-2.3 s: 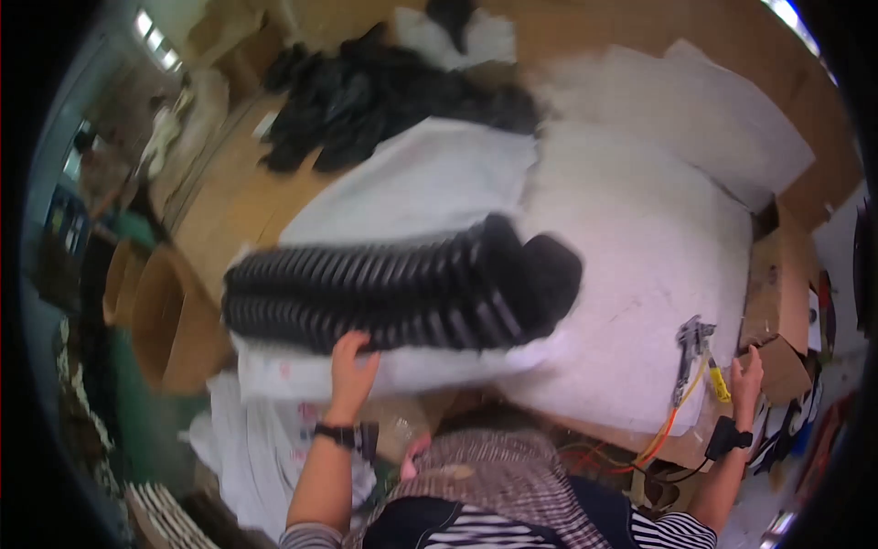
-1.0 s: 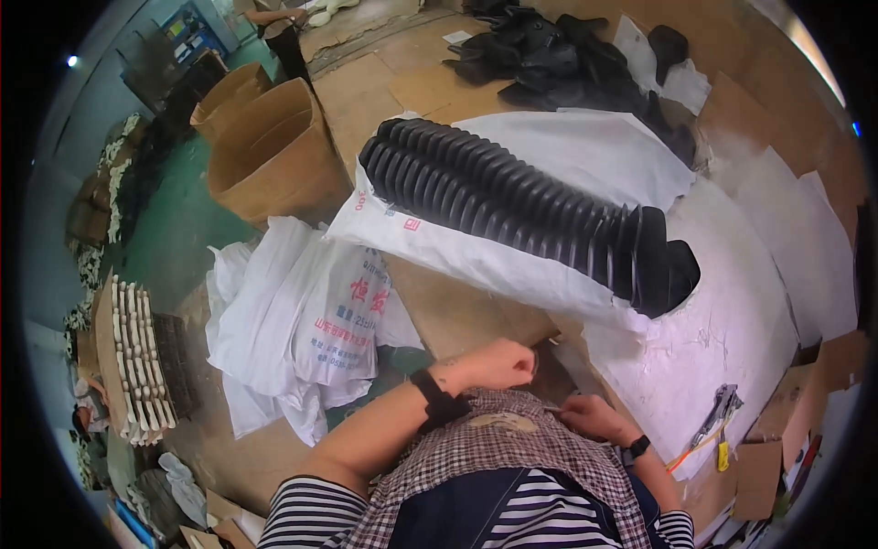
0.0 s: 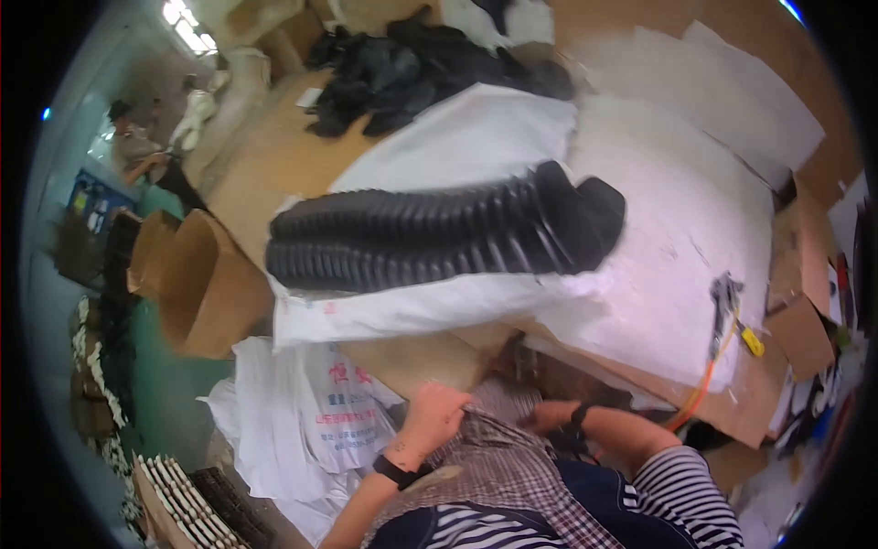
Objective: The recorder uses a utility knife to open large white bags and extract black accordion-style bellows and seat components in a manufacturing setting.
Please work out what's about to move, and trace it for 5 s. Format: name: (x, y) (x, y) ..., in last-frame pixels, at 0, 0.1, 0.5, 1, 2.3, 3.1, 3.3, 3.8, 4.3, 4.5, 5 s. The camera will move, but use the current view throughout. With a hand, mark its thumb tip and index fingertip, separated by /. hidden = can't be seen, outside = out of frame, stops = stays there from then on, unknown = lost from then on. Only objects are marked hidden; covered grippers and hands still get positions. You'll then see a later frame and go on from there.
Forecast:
stack of black saddle shells: (521, 231) (521, 231) (521, 231) (521, 231) (521, 231) (521, 231) (521, 231) (521, 231) (521, 231) (521, 231) (493, 249)
left hand: (457, 412)/(466, 402) (458, 412)/(466, 402) (469, 402)/(474, 399) (476, 395)/(483, 390) (367, 508)/(363, 503) (443, 452)/(442, 435) (435, 442)/(435, 427) (398, 419)/(404, 412) (361, 330)/(353, 319) (349, 335)/(342, 327) (189, 241)/(195, 238)
right hand: (519, 425)/(526, 422) (505, 426)/(509, 423) (525, 457)/(504, 445) (510, 453)/(501, 447) (375, 469)/(358, 473) (398, 476)/(379, 471) (395, 439)/(379, 435) (475, 372)/(464, 345) (613, 211)/(621, 206) (607, 217)/(608, 212) (590, 220)/(592, 239)

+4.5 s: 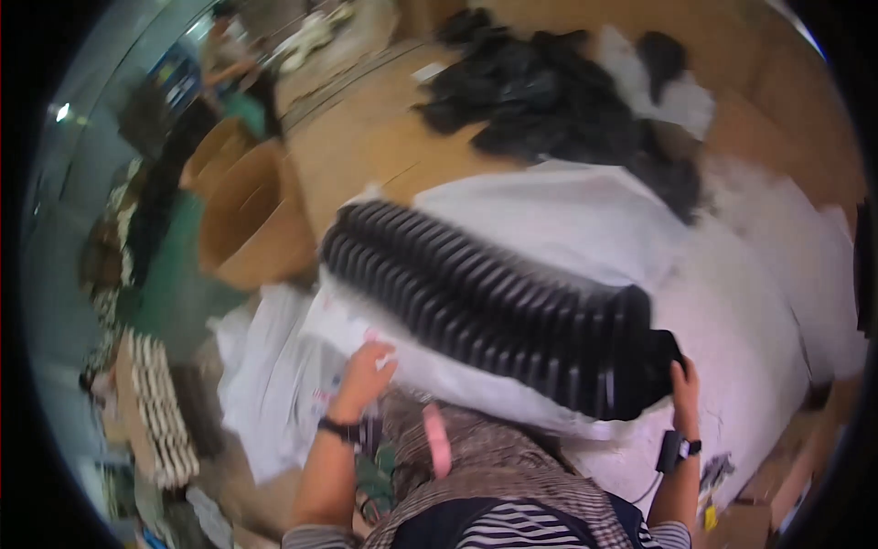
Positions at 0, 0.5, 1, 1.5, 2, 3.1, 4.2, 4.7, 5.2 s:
stack of black saddle shells: (562, 343) (560, 340) (571, 342) (546, 351) (550, 344) (817, 407) (802, 405) stops
left hand: (391, 361)/(387, 349) (253, 215)/(260, 212) (494, 313)/(468, 293) (515, 324)/(489, 304) (509, 314)/(488, 296) (822, 349)/(817, 306) (817, 334)/(816, 306) (815, 323)/(820, 317) (814, 330)/(815, 314)
right hand: (677, 365)/(680, 357) (661, 363)/(653, 377) (642, 364)/(625, 355) (629, 375)/(612, 364) (604, 375)/(589, 367) (771, 449)/(788, 453) (751, 443)/(764, 465) stops

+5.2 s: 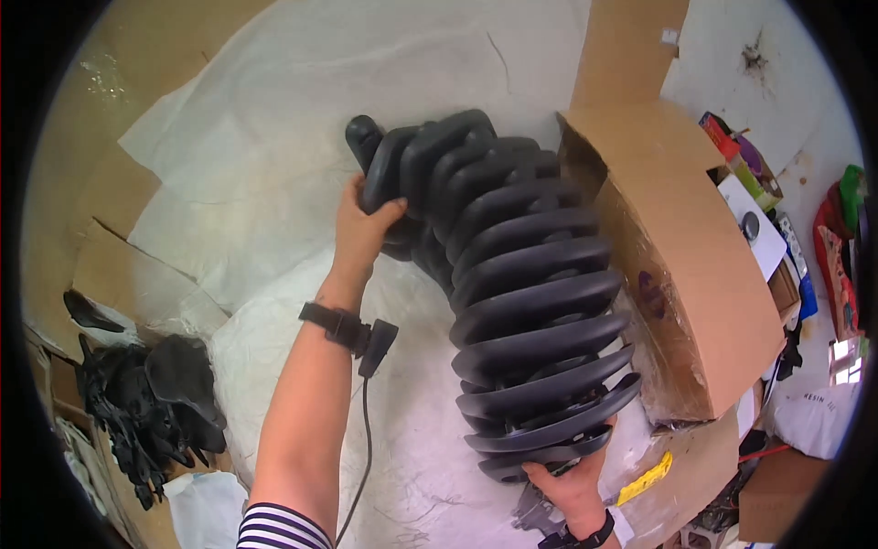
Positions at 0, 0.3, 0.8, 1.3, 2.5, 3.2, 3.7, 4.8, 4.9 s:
yellow utility knife: (643, 479) (643, 479) (643, 479) (634, 488) (713, 440) stops
left hand: (395, 197)/(376, 178) (384, 201)/(387, 167) (412, 207)/(373, 186) (336, 471)/(332, 437) unknown
right hand: (523, 471)/(605, 407) (521, 480)/(584, 417) (522, 471)/(601, 398) (643, 492)/(642, 472) outside outside outside outside outside

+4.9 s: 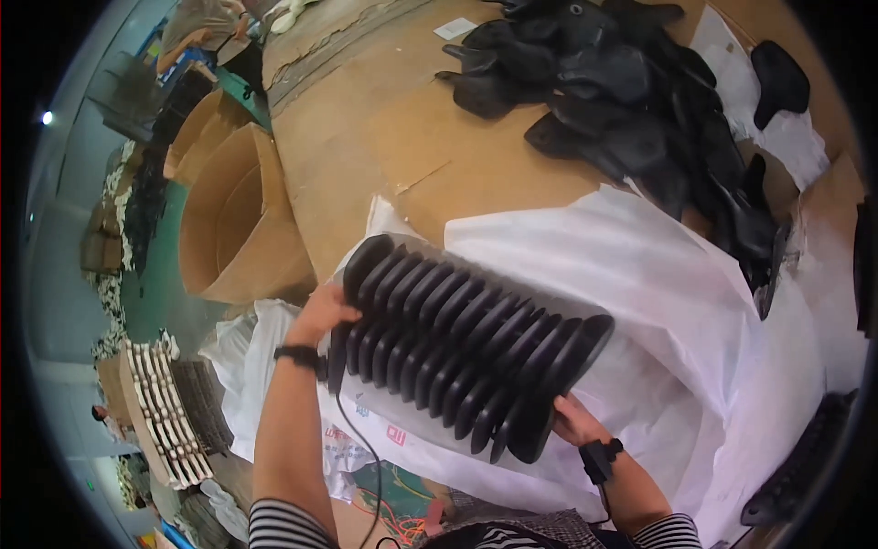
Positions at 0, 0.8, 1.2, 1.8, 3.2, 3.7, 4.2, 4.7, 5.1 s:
stack of black saddle shells: (464, 346) (504, 433) (588, 531) (750, 515) (801, 440) (805, 433) stops
black saddle shell: hidden hidden hidden hidden (854, 281) (747, 500) (740, 501) (758, 499) (763, 504)
black saddle shell: hidden hidden hidden outside (711, 503) (737, 484) (753, 492) (750, 524) (758, 511)
left hand: (357, 321)/(365, 299) (367, 419)/(368, 379) (431, 475)/(435, 421) (776, 457)/(806, 426) (850, 274)/(853, 263) (754, 494)/(764, 486) (747, 505)/(758, 488) (770, 492)/(775, 485) (772, 503)/(780, 491)
right hand: (561, 399)/(539, 380) (620, 454)/(579, 428) outside/(639, 523) outside (717, 506)/(734, 507) (727, 512)/(738, 507) (733, 526)/(742, 515) (744, 544)/(749, 542) (757, 529)/(762, 526)

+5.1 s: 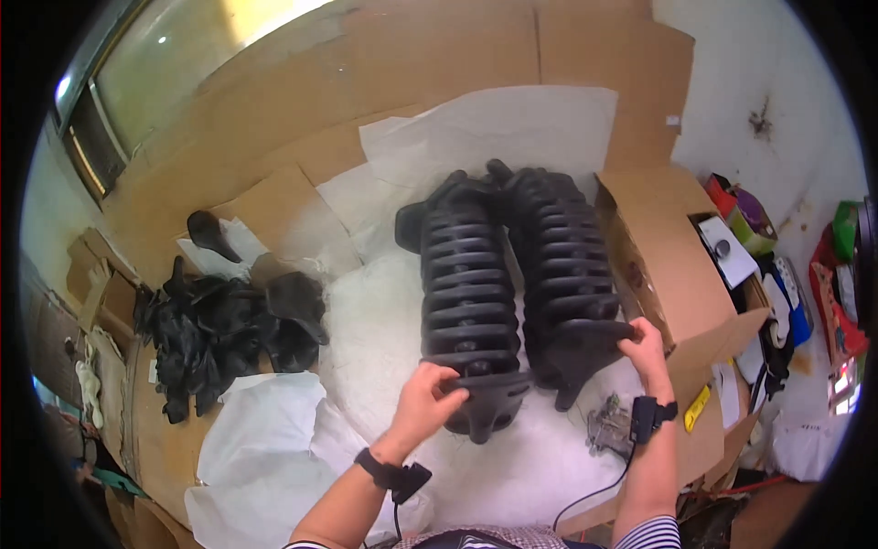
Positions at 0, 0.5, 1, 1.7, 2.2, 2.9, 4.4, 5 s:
cut-open white woven sack: (274, 467) (274, 467) (274, 467) (274, 467) (274, 467) (274, 467) (297, 523) outside
black saddle shell: (413, 224) (413, 224) (426, 223) (401, 226) (332, 255) (492, 455) stops
left hand: (465, 395)/(457, 379) (389, 263)/(383, 254) (407, 245)/(409, 251) (393, 255)/(387, 240) (323, 297)/(316, 280) (465, 468)/(464, 445) outside outside
right hand: (619, 345)/(622, 334) (609, 356)/(626, 320) (488, 416)/(489, 389) (503, 419)/(505, 384) (496, 413)/(519, 358) (515, 463)/(514, 441) (410, 472)/(416, 464) outside

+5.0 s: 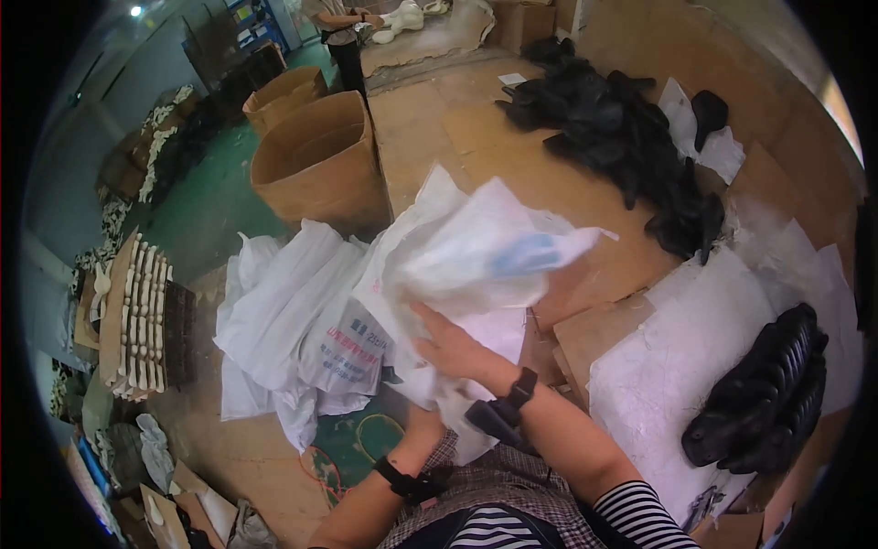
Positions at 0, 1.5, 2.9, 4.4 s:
cut-open white woven sack: (460, 281) (361, 292) (327, 527) (356, 548)
full white woven sack: (281, 302) (281, 302) (281, 302) (289, 332)
left hand: (454, 398)/(443, 370) (374, 363)/(353, 340) outside outside
right hand: (433, 338)/(430, 301) (361, 253)/(374, 266) (384, 372)/(390, 372) (310, 333)/(314, 336)

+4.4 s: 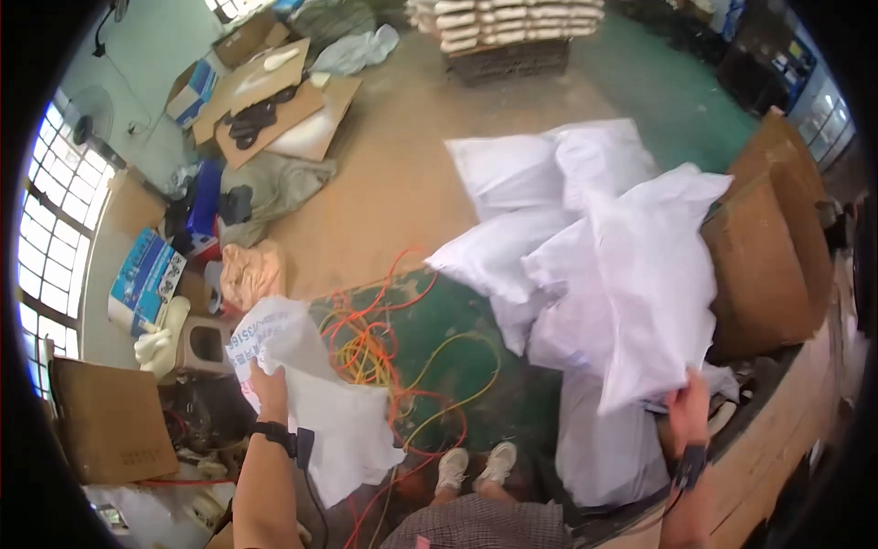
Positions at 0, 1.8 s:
full white woven sack: (645, 281) outside
left hand: (277, 365)/(256, 355) outside

